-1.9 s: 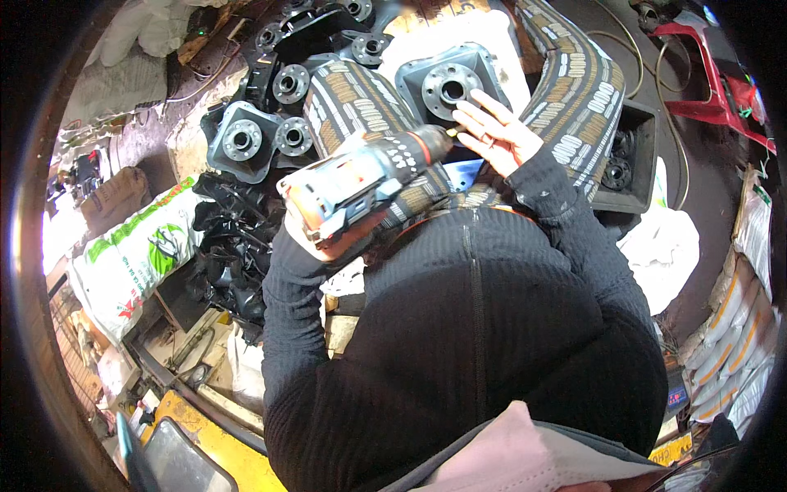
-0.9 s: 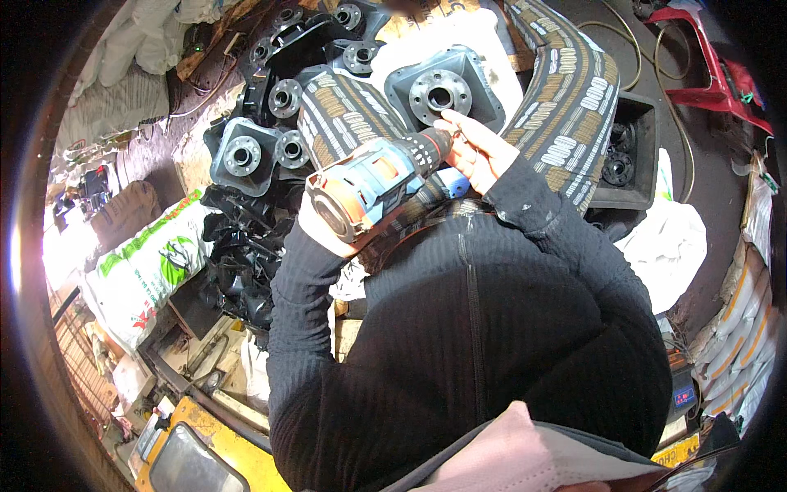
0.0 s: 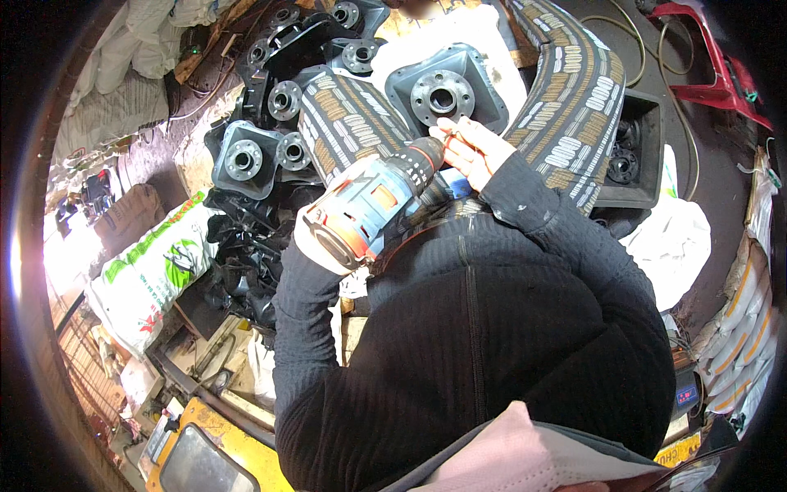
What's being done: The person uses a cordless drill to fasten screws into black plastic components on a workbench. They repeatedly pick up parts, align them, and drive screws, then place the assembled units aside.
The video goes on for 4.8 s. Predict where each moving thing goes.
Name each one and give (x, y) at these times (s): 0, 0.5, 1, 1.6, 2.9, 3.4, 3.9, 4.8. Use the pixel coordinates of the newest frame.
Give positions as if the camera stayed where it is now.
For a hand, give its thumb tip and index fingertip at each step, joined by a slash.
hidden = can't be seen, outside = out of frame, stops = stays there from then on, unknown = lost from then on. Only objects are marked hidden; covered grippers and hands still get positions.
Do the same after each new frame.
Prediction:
blue and orange cordless drill: (371, 203) (362, 186) (346, 150) (338, 126) (366, 118) (370, 171) (394, 195) (353, 170)
left hand: (380, 219)/(387, 180) (380, 213)/(378, 183) (366, 179)/(352, 142) (359, 156)/(347, 114) (367, 144)/(351, 120) (390, 193)/(393, 164) (406, 226)/(419, 193) (365, 201)/(357, 173)
right hand: (466, 144)/(449, 128) (463, 122)/(448, 115) (453, 98)/(458, 98) (450, 92)/(455, 94) (456, 108)/(463, 112) (502, 112)/(492, 99) (494, 156)/(489, 97) (463, 94)/(469, 79)

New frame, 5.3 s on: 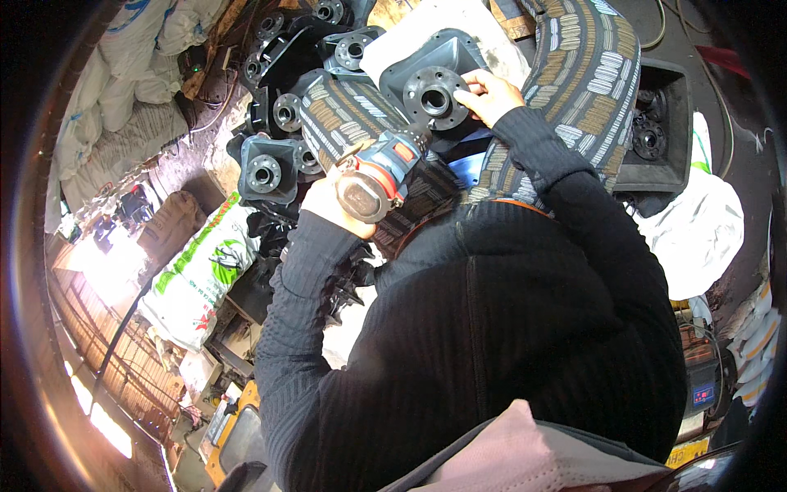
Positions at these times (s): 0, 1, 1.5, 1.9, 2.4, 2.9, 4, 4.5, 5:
blue and orange cordless drill: (380, 172) (366, 197) (390, 210) (402, 214) (412, 225) (402, 217) (378, 223) (367, 211) (378, 204)
handful of silver screws: hidden hidden hidden hidden hidden hidden (494, 161) (485, 132) (480, 132)
left hand: (371, 206)/(362, 185) (349, 192)/(357, 175) (393, 212)/(385, 185) (405, 232)/(393, 198) (416, 240)/(396, 201) (407, 233)/(394, 194) (399, 239)/(400, 215) (384, 220)/(388, 190) (387, 212)/(388, 175)
right hand: (457, 95)/(459, 86) (539, 114)/(532, 104) (586, 183)/(586, 181) (578, 184)/(579, 180) (594, 180)/(593, 174) (598, 201)/(593, 190) (477, 139)/(459, 129) (476, 107)/(469, 105) (470, 98)/(455, 103)

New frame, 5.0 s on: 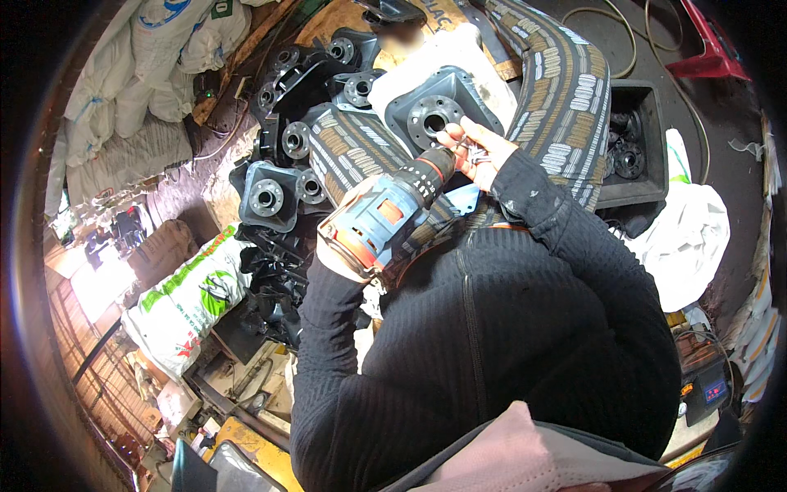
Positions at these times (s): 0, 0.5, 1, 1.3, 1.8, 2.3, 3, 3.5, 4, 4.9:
blue and orange cordless drill: (384, 214) (401, 222) (384, 219) (406, 231) (384, 192) (405, 183) (405, 165) (398, 204) (388, 203) (389, 203)
handful of silver screws: (476, 154) (468, 158) (475, 152) (473, 160) (494, 159) hidden hidden (482, 140) (472, 144) (475, 157)
left hand: (392, 223)/(395, 186) (392, 222)/(396, 181) (383, 221)/(387, 186) (393, 218)/(398, 188) (396, 211)/(385, 181) (399, 192)/(399, 160) (407, 193)/(397, 163) (425, 221)/(426, 192) (411, 222)/(414, 191) (395, 206)/(397, 167)
right hand: (468, 123)/(454, 128) (459, 123)/(447, 130) (468, 118)/(456, 126) (464, 127)/(454, 134) (491, 129)/(474, 125) (453, 120)/(451, 120) (457, 118)/(454, 118) (485, 115)/(465, 106) (471, 118)/(465, 118) (468, 129)/(456, 131)

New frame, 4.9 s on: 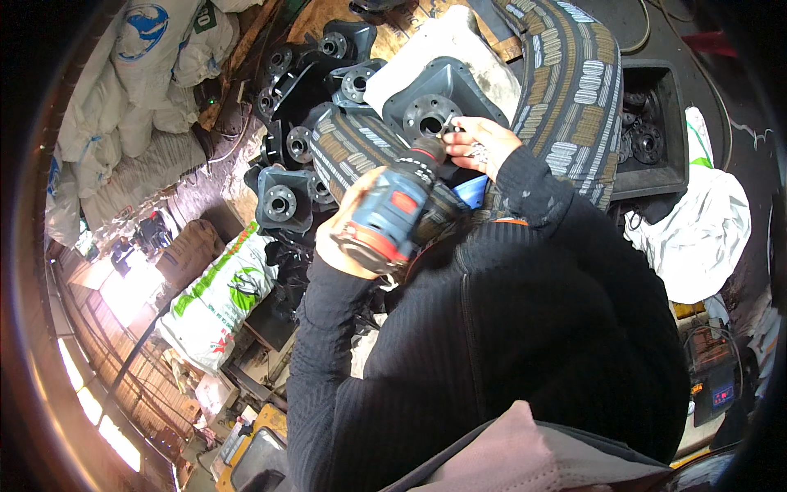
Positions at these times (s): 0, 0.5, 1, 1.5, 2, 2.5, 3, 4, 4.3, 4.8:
blue and orange cordless drill: (391, 212) (376, 164) (384, 176) (400, 154) (418, 236) stops
black plastic horn with flange: (438, 112) (440, 113) (439, 119) (440, 107) (396, 101) (318, 259) (331, 221) (345, 201) hidden hidden
black plastic horn: hidden hidden hidden hidden hidden hidden hidden (445, 236) (322, 283) (432, 95)
left hand: (392, 222)/(391, 183) (382, 185)/(378, 155) (392, 175)/(390, 149) (396, 188)/(380, 145) (384, 239)/(351, 204) (313, 280)/(315, 281) (315, 219)/(325, 217) (443, 248)/(440, 245) (331, 295)/(328, 293) (417, 107)/(403, 100)
right hand: (468, 125)/(457, 127) (450, 122)/(451, 122) (448, 133)/(455, 136) (452, 123)/(456, 124) (426, 108)/(430, 106) (438, 98)/(430, 93) (501, 82)/(483, 71) (519, 88)/(489, 65) (553, 69)/(525, 63) (634, 113)/(638, 101)

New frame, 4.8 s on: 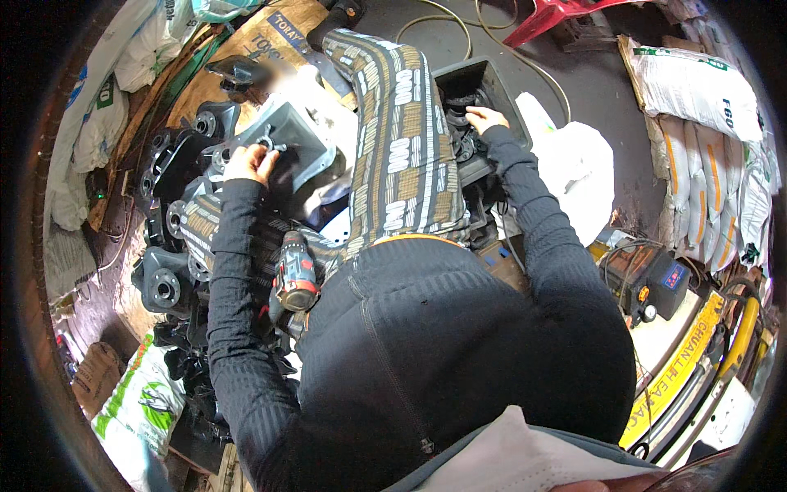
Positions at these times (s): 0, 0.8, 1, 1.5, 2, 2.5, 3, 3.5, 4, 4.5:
blue and orange cordless drill: (294, 274) (307, 264) (311, 268) (308, 270) (308, 270) (305, 272) (256, 273) stops
black plastic horn: (287, 144) (290, 155) (290, 155) (296, 150) (292, 150) (277, 158) stops
round black flange with holes: hidden (321, 112) (285, 146) (290, 146) (287, 153) (273, 157) stops
left hand: (275, 156)/(263, 154) (281, 246)/(271, 231) (283, 250)/(272, 234) (273, 143)/(273, 140) (272, 145)/(271, 135) (290, 300)/(273, 259) (263, 289)/(239, 251) (266, 282)/(253, 250) (267, 286)/(250, 255) (260, 277)/(254, 244)
right hand: (467, 115)/(469, 106) (361, 112)/(351, 103) (314, 135)/(312, 130) (306, 134)/(325, 135) (308, 146)/(319, 142) (339, 131)/(325, 132) (310, 152)/(293, 157) (312, 160)/(300, 176) (306, 172)/(283, 174) (301, 162)/(285, 170)

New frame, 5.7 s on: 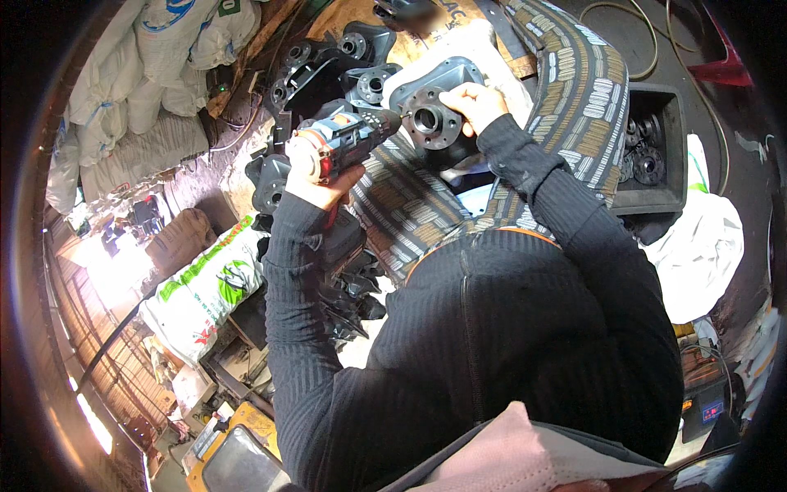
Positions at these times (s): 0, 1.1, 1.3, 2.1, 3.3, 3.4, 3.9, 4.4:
blue and orange cordless drill: (338, 143) (367, 159) (366, 147) (398, 196) (366, 205) (366, 207) (387, 202) (392, 199)
left hand: (358, 174)/(340, 136) (372, 177)/(369, 155) (375, 166)/(368, 143) (408, 231)/(412, 206) (370, 231)/(363, 197) (371, 229)/(358, 190) (390, 202)/(384, 171) (394, 212)/(390, 183)
right hand: (441, 98)/(448, 103) (454, 112)/(465, 115) (451, 110)/(463, 111) (496, 104)/(462, 98) (486, 117)/(481, 115) (478, 107)/(476, 105) (464, 113)/(467, 117) (464, 114)/(466, 118)

